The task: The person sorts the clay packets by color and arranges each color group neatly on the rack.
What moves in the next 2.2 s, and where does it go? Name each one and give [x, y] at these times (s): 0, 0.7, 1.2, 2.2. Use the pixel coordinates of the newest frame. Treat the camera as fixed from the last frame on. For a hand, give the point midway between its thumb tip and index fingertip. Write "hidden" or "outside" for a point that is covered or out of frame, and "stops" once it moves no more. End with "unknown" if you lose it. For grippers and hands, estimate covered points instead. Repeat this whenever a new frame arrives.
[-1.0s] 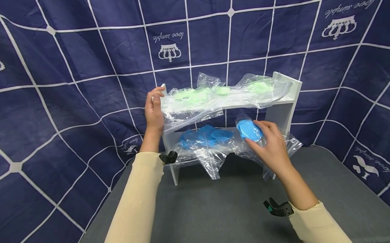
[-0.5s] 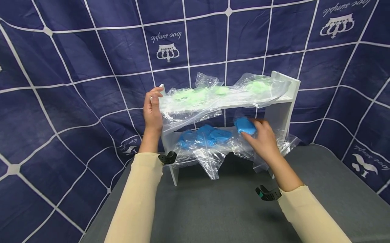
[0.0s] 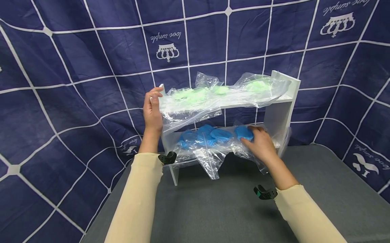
right hand: [245, 133] [246, 134] [249, 134] [258, 143]

